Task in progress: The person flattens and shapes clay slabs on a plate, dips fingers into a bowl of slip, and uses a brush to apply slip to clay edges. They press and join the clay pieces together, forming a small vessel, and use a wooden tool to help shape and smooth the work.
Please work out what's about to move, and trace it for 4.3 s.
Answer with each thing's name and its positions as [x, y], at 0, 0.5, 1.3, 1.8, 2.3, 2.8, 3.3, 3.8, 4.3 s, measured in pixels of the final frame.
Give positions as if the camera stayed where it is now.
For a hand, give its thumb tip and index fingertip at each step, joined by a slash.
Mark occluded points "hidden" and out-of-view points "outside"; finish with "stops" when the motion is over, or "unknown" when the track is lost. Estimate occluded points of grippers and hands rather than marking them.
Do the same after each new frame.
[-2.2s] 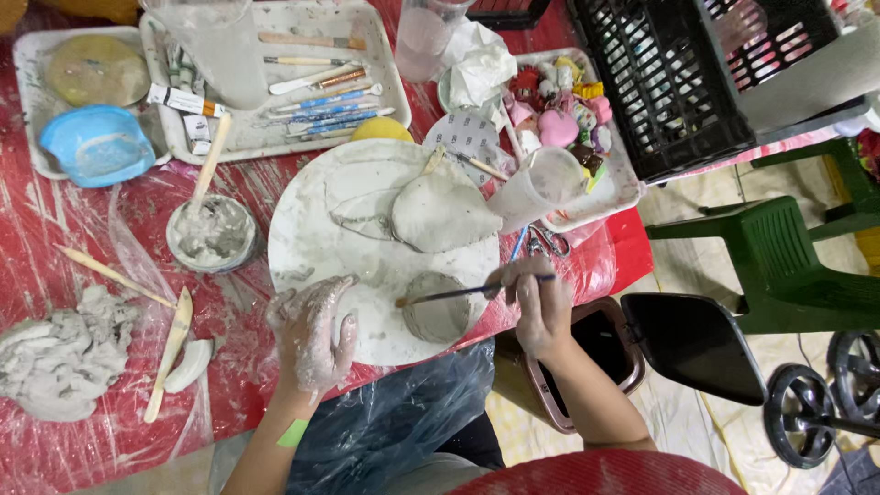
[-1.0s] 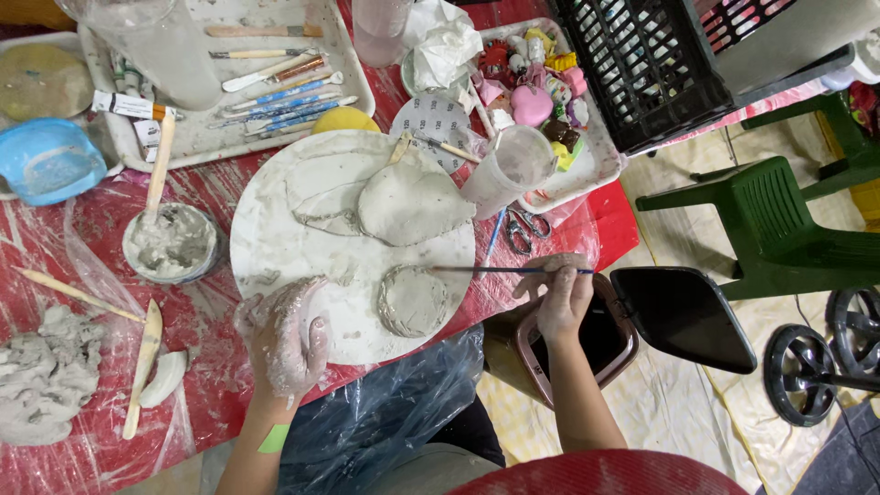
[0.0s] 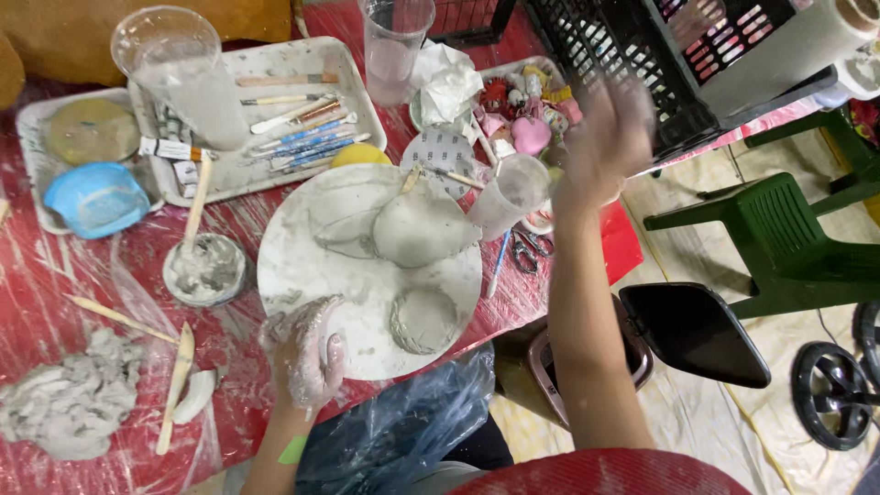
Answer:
dark blue paintbrush: hidden hidden [492, 333] [576, 279] [536, 271] [449, 228] [443, 245] [449, 259] [449, 259]
flat gray clay slab: [424, 228] [424, 228] [424, 228] [424, 228] [434, 225] [309, 267] [343, 344] [337, 320] [285, 337]
left hand: [339, 334]/[335, 299] [341, 337]/[335, 302] [338, 334]/[334, 301] [361, 293]/[347, 265] [405, 227]/[392, 205] [278, 282]/[258, 247] [277, 374]/[311, 329] [242, 379]/[306, 295] [176, 386]/[261, 317]

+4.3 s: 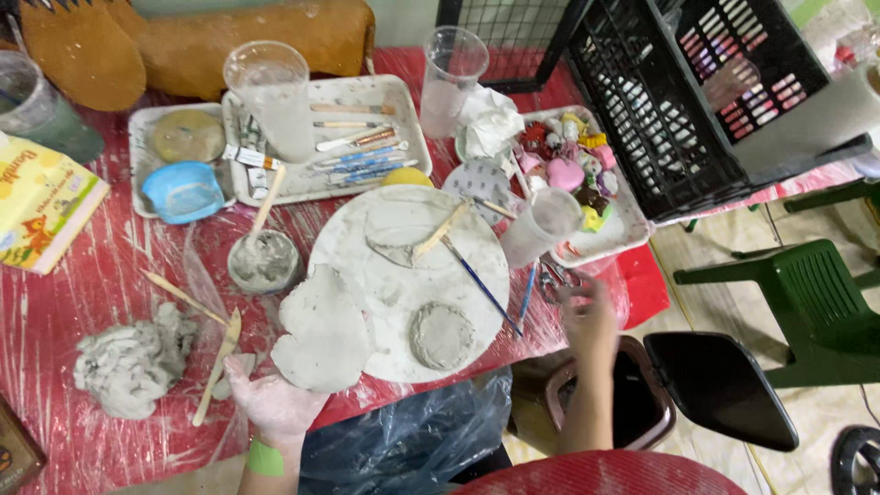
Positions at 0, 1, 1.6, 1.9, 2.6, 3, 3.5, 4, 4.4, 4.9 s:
flat gray clay slab: [322, 331] [306, 316] [312, 315] [315, 315] [360, 304] [368, 309] [351, 306] [348, 307] [355, 309] [370, 319]
light blue sculpting tool: [362, 155] [362, 155] [362, 155] [362, 155] [477, 267] [446, 315] [437, 345] [426, 326] [464, 283] [464, 240]
left hand: [225, 359]/[301, 311] [209, 346]/[295, 309] [216, 346]/[298, 299] [218, 345]/[297, 295] [293, 340]/[346, 301] [319, 343]/[354, 307] [298, 335]/[338, 302] [287, 333]/[330, 301] [291, 336]/[333, 307] [301, 339]/[354, 316]
right hand: [558, 289]/[578, 272] [382, 156]/[378, 151] [399, 156]/[396, 151] [403, 160]/[401, 160] [507, 259]/[511, 253] [441, 315]/[440, 311] [446, 362]/[447, 357] [456, 323]/[453, 325] [465, 288]/[456, 297] [475, 239]/[459, 257]

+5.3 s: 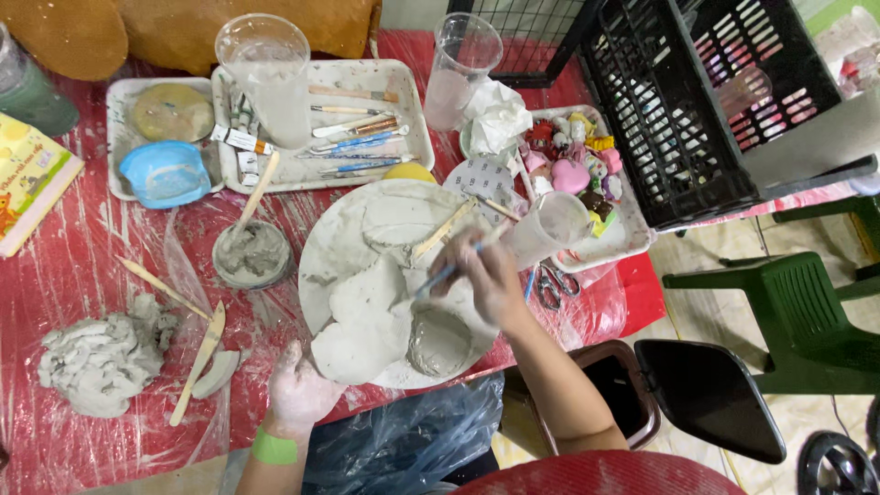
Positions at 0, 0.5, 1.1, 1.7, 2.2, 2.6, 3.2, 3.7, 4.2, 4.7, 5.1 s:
dark blue paintbrush: [474, 277] [474, 277] [474, 277] [474, 277] [474, 277] [474, 277] [474, 277] [474, 277] [476, 156] [479, 31] [432, 281]
flat gray clay slab: [363, 323] [367, 327] [364, 329] [360, 314] [355, 298] [337, 299] [298, 318] [313, 317] [335, 319] [325, 305] [331, 299]
light blue sculpting tool: [458, 265] [463, 229] [494, 291] [446, 387] [444, 423] [512, 244] [431, 181] [376, 139] stops
left hand: [289, 339]/[347, 314] [289, 347]/[348, 321] [280, 349]/[351, 314] [275, 337]/[343, 305] [266, 320]/[339, 277] [245, 328]/[316, 282] [201, 364]/[276, 291] [221, 352]/[286, 287] [248, 340]/[315, 303] [232, 325]/[300, 285] [239, 316]/[309, 274]
right hand: [476, 234]/[463, 248] [485, 205]/[472, 214] [493, 298]/[479, 296] [455, 413]/[455, 392] [436, 439]/[438, 418] [496, 247]/[497, 225] [377, 133]/[361, 90] [516, 334]/[523, 315] [642, 114]/[645, 112] [515, 32]/[517, 29] [501, 224]/[489, 226]

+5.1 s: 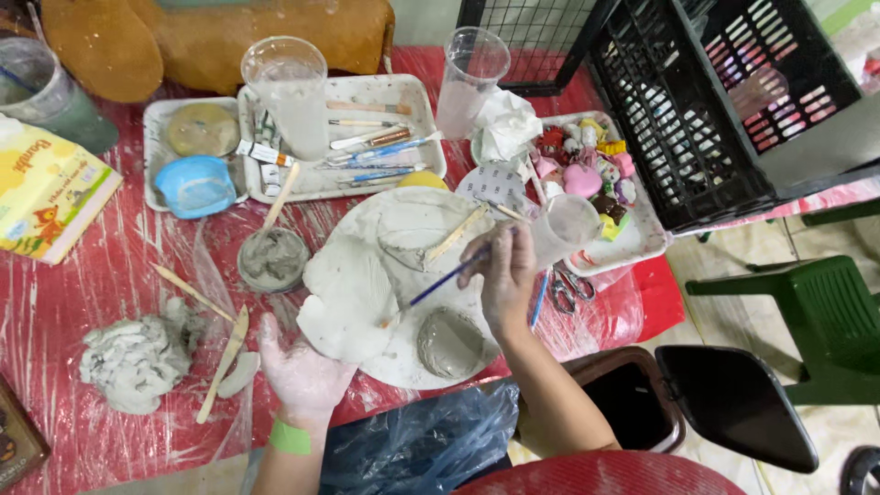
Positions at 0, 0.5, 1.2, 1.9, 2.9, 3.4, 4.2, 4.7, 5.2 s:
dark blue paintbrush: [443, 281] [452, 259] [476, 95] hidden [516, 70] [488, 67] [483, 100] stops
flat gray clay slab: [348, 301] [362, 312] [369, 320] [358, 307] [368, 324] [345, 333] [426, 290] [430, 290] [426, 317]
left hand: [262, 316]/[327, 277] [273, 330]/[347, 297] [275, 334]/[352, 313] [265, 317]/[343, 296] [274, 325]/[351, 313] [247, 341]/[326, 320] [412, 311]/[411, 254] [409, 309]/[393, 289] [406, 340]/[396, 305]
right hand: [510, 226]/[499, 228] [506, 184]/[492, 192] [520, 58]/[512, 61] [564, 105]/[547, 118] [576, 46]/[561, 49] [539, 58]/[534, 61] [446, 289]/[451, 265] [461, 295]/[470, 280] [458, 322]/[456, 296]

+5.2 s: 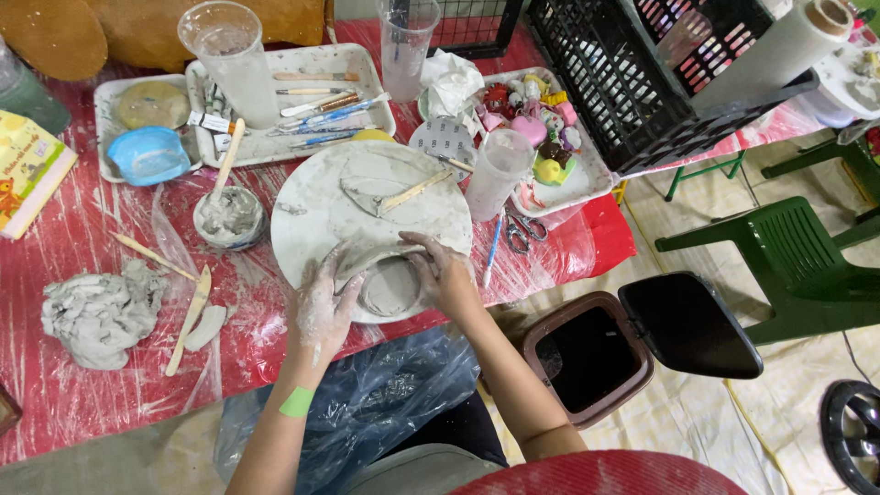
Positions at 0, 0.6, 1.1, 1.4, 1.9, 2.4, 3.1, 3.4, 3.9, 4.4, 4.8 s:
flat gray clay slab: [378, 254] [375, 249] [379, 251] [371, 243] [372, 247] [370, 255] [394, 253] [390, 255] [383, 259] [371, 262] [363, 263]
round gray clay base: [390, 285] [384, 288] [384, 288] [384, 288] [384, 288] [384, 288] [401, 283] [400, 284] [387, 287] [372, 288] [366, 288]
left hand: [359, 274]/[347, 244] [368, 274]/[362, 248] [366, 277]/[353, 236] [352, 254]/[347, 235] [350, 267]/[345, 233] [351, 278]/[335, 255] [365, 297]/[335, 257] [365, 307]/[342, 270] [346, 306]/[329, 280] [335, 294]/[333, 297] [339, 291]/[303, 250]
right hand: [411, 259]/[407, 235] [405, 252]/[402, 222] [401, 252]/[404, 219] [401, 253]/[405, 222] [407, 246]/[412, 251] [405, 266]/[416, 243] [427, 268]/[434, 241] [431, 273]/[435, 242] [420, 279]/[432, 245] [408, 285]/[416, 259] [395, 286]/[403, 243]

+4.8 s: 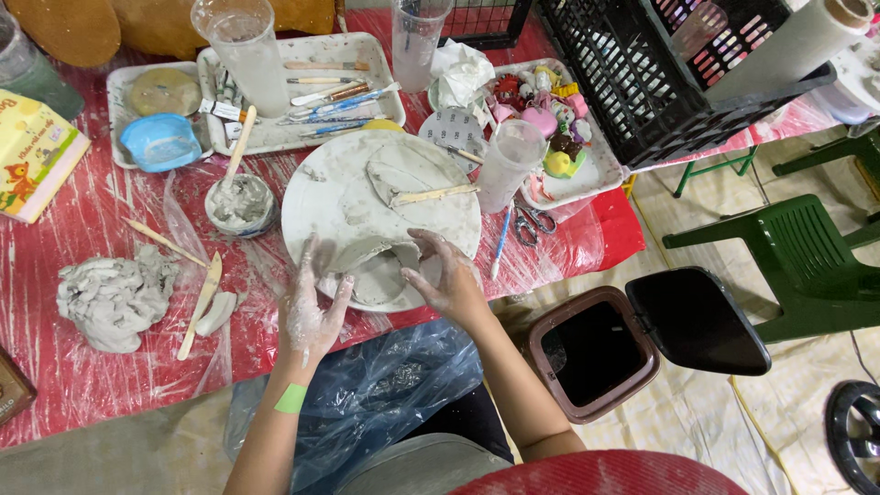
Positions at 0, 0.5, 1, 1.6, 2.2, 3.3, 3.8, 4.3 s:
flat gray clay slab: [373, 252] [368, 234] [376, 238] [371, 242] stops
black-handled scissors: [531, 220] [531, 220] [531, 220] [529, 226] [546, 238] [437, 261] [430, 241] [414, 234]
round gray clay base: [375, 276] [377, 276] [393, 275] [373, 275] [359, 270] stops
left hand: [349, 279]/[314, 237] [353, 249]/[337, 228] [355, 279]/[350, 260] [362, 265]/[346, 221] [351, 248]/[349, 218] [355, 245]/[350, 228] stops
right hand: [404, 275]/[413, 232] [383, 239]/[385, 225] [388, 237]/[392, 225] [532, 227]/[541, 212] [545, 256]/[565, 224] [451, 310]/[451, 251] [457, 264]/[435, 227] [446, 254]/[414, 226]

